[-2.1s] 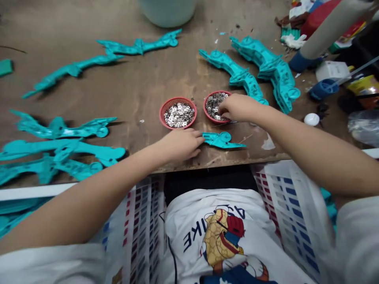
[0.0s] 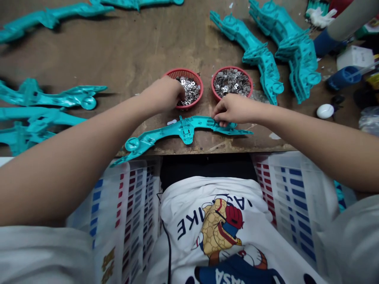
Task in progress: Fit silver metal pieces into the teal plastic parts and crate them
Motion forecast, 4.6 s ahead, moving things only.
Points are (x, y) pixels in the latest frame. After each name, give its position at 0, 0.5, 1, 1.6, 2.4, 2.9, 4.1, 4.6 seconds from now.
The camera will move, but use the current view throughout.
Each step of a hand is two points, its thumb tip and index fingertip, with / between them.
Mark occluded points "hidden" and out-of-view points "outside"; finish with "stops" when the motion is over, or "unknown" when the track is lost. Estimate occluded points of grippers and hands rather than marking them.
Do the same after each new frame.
teal plastic bow-shaped part: (186, 128) (186, 128) (186, 128) (186, 127) (186, 127) (186, 127) (200, 126) (202, 126)
left hand: (180, 100)/(182, 101) (179, 96)/(181, 98) (184, 79)/(179, 81) (204, 92)/(200, 63) (179, 94)/(178, 96) (176, 91)/(176, 96) (196, 127)/(198, 123) (197, 127)/(197, 126)
right hand: (209, 122)/(211, 124) (215, 120)/(212, 123) (213, 124)/(211, 125) (201, 97)/(196, 83) (205, 95)/(199, 96) (208, 97)/(203, 99) (207, 118)/(203, 121) (208, 118)/(204, 122)

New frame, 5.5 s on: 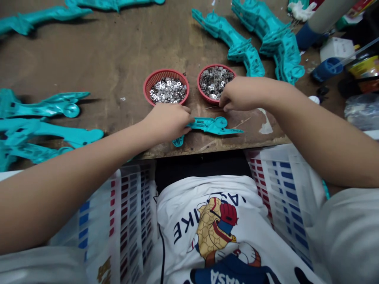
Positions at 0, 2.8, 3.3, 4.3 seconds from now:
teal plastic bow-shaped part: (192, 125) (192, 126) (197, 126) (250, 45)
thin metal tool: hidden (198, 117) (199, 108) (208, 102)
left hand: (186, 126)/(186, 128) (187, 129)/(195, 125) (188, 127)/(193, 127) (181, 111)/(181, 112)
right hand: (214, 109)/(218, 108) (205, 119)/(200, 119) (204, 120)/(205, 113) (244, 65)/(257, 62)

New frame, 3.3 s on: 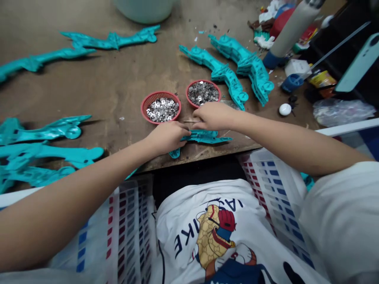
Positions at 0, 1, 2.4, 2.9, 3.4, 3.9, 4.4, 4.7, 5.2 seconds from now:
teal plastic bow-shaped part: (191, 136) (229, 69) (225, 65) (237, 62) (234, 67) stops
teal plastic bow-shaped part: (113, 41) (113, 41) (113, 41) (113, 41) (113, 41) (118, 41) (130, 32) (174, 65) (198, 140)
stack of teal plastic parts: (223, 72) (223, 72) (225, 54) (242, 52) (240, 62) stops
thin metal tool: (191, 121) (198, 116) stops
left hand: (183, 139)/(187, 138) (175, 125)/(175, 126) (173, 127)/(173, 127) (174, 128)/(173, 131) (143, 81)/(144, 84) (127, 57)/(116, 40) (127, 41)/(132, 42) (163, 87)/(176, 93) (110, 96)/(121, 93)
right hand: (197, 131)/(197, 125) (226, 84)/(237, 81) (230, 96)/(235, 66) (243, 90)/(247, 62) (237, 89)/(248, 64) (234, 97)/(231, 85) (234, 82)/(228, 76) (212, 93)/(200, 55) (215, 135)/(214, 129)

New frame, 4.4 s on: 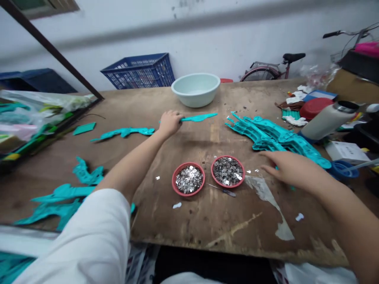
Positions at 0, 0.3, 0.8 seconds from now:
teal plastic bow-shaped part: (185, 119) (205, 162) (217, 223)
left hand: (181, 124)/(185, 122) (194, 173)/(204, 174) (159, 159)/(166, 156)
right hand: (262, 165)/(256, 153) (237, 176)/(230, 147) (237, 220)/(238, 208)

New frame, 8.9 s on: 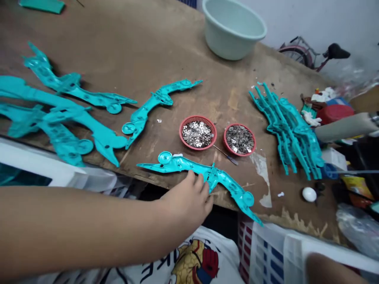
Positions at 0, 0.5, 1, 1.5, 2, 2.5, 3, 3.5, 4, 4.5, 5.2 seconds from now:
teal plastic bow-shaped part: (211, 176) (211, 175) (213, 176) (212, 173) (214, 166) (214, 164) (213, 162) (215, 164) (198, 165) stops
left hand: (199, 206)/(213, 196) (200, 196)/(221, 192) (189, 187)/(210, 185) (187, 182)/(206, 179) (198, 185)/(210, 175) (197, 181)/(206, 173) (191, 182)/(207, 170) (202, 176)/(210, 172) (192, 129)/(193, 129) (200, 132)/(203, 125) (226, 157)/(221, 149)

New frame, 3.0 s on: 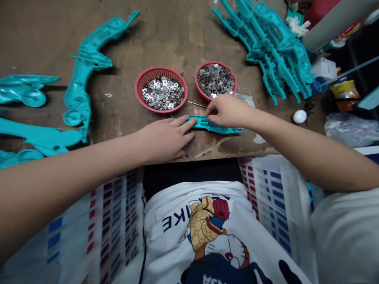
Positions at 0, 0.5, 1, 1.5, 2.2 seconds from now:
teal plastic bow-shaped part: (195, 122) (196, 122) (179, 130) stops
left hand: (182, 151)/(194, 134) (188, 140)/(196, 134) (155, 93)/(158, 93) (165, 92)/(164, 82) (201, 105)/(193, 100)
right hand: (206, 119)/(204, 120) (208, 121)/(208, 122) (202, 121)/(203, 119) (206, 107)/(202, 108) (189, 106)/(185, 106)

